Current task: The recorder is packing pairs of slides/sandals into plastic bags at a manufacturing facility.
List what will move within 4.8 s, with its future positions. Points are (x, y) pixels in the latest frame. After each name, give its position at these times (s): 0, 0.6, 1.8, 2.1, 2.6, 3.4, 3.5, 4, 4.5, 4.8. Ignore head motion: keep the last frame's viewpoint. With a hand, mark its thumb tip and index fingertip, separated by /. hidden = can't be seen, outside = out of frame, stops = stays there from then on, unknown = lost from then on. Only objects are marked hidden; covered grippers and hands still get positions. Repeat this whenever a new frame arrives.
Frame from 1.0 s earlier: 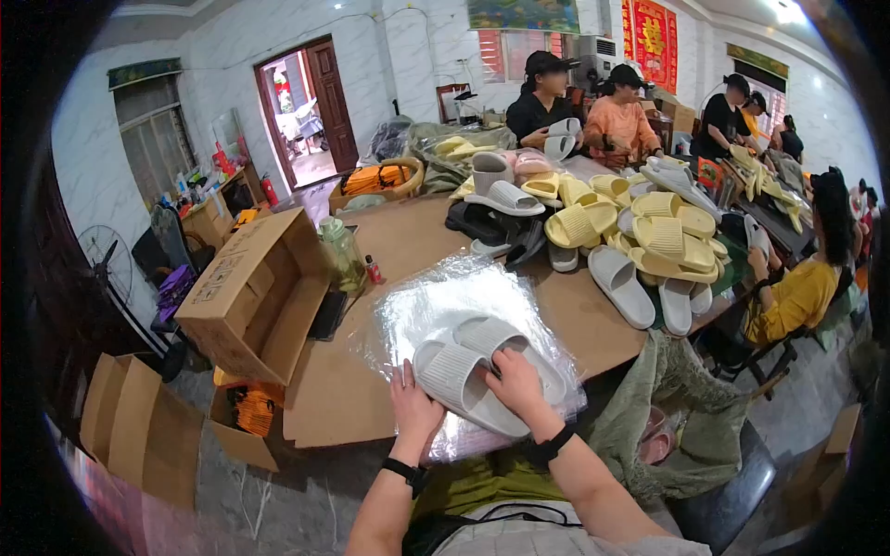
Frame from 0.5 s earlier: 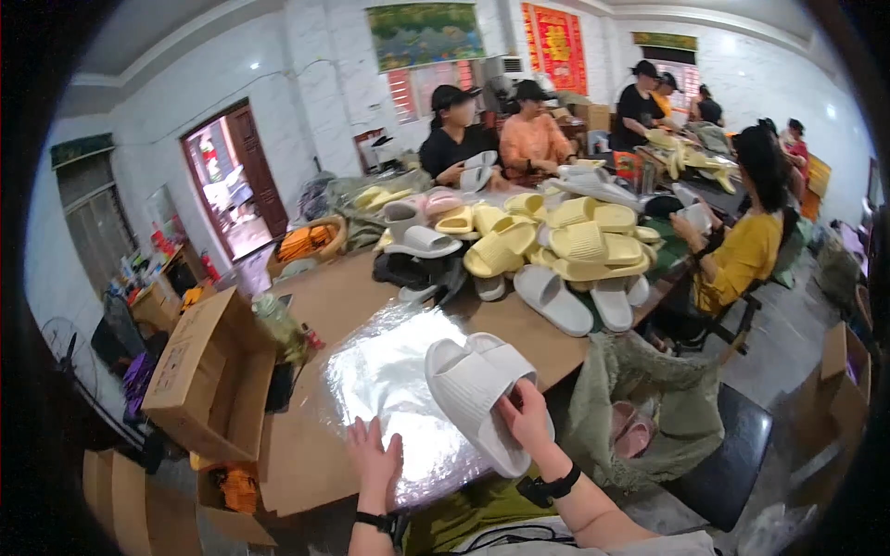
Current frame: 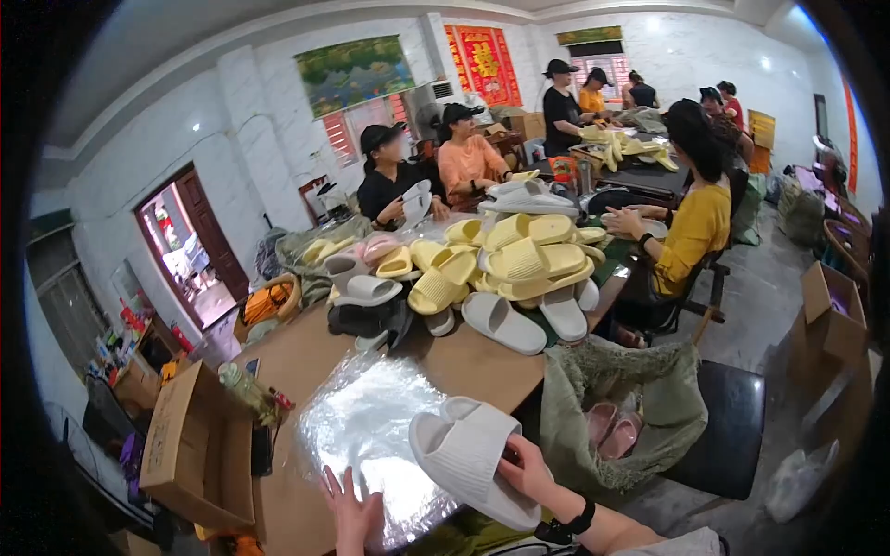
pair of light grey slides: (473, 456) (464, 465) (461, 473) (495, 433) (471, 481) (455, 472) (449, 469) (440, 462) (395, 439) (402, 447)
clear plastic bag: (375, 442) (375, 442) (375, 442) (375, 442) (379, 447) (378, 450) (378, 448) (396, 454) (390, 450) (399, 454)
left hand: (380, 499)/(349, 474) (418, 504)/(404, 480) (409, 504)/(397, 478) (393, 475)/(392, 461) (403, 478)/(399, 465) (433, 486)/(434, 463) (411, 486)/(412, 462) (431, 491)/(435, 465) (437, 502)/(436, 471) (374, 480)/(354, 459)
right hand: (489, 456)/(490, 443) (479, 465)/(481, 453) (480, 473)/(480, 459) (514, 442)/(517, 420) (498, 489)/(492, 476) (458, 478)/(466, 468) (447, 473)/(455, 463) (448, 471)/(446, 459) (406, 455)/(401, 433) (448, 526)/(433, 512)

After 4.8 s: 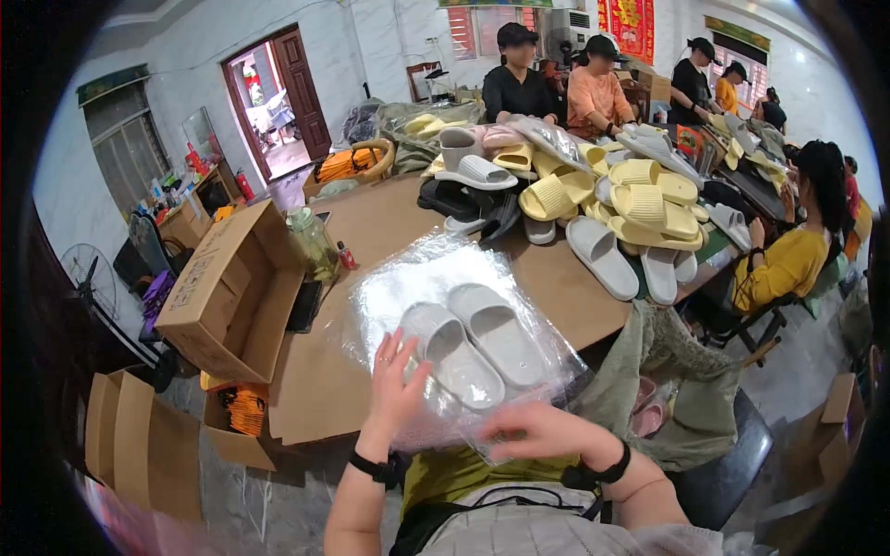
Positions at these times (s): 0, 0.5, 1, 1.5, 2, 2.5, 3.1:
left hand: (430, 369)/(418, 341) (434, 371)/(406, 337) (433, 371)/(406, 338) (437, 370)/(412, 338) (429, 371)/(406, 340) (425, 372)/(401, 340) (404, 349)/(403, 338)
right hand: (497, 446)/(488, 425) (459, 350)/(484, 337) (459, 346)/(482, 336) (465, 343)/(486, 335) (459, 344)/(480, 338) (454, 344)/(476, 336) (470, 342)/(489, 336)

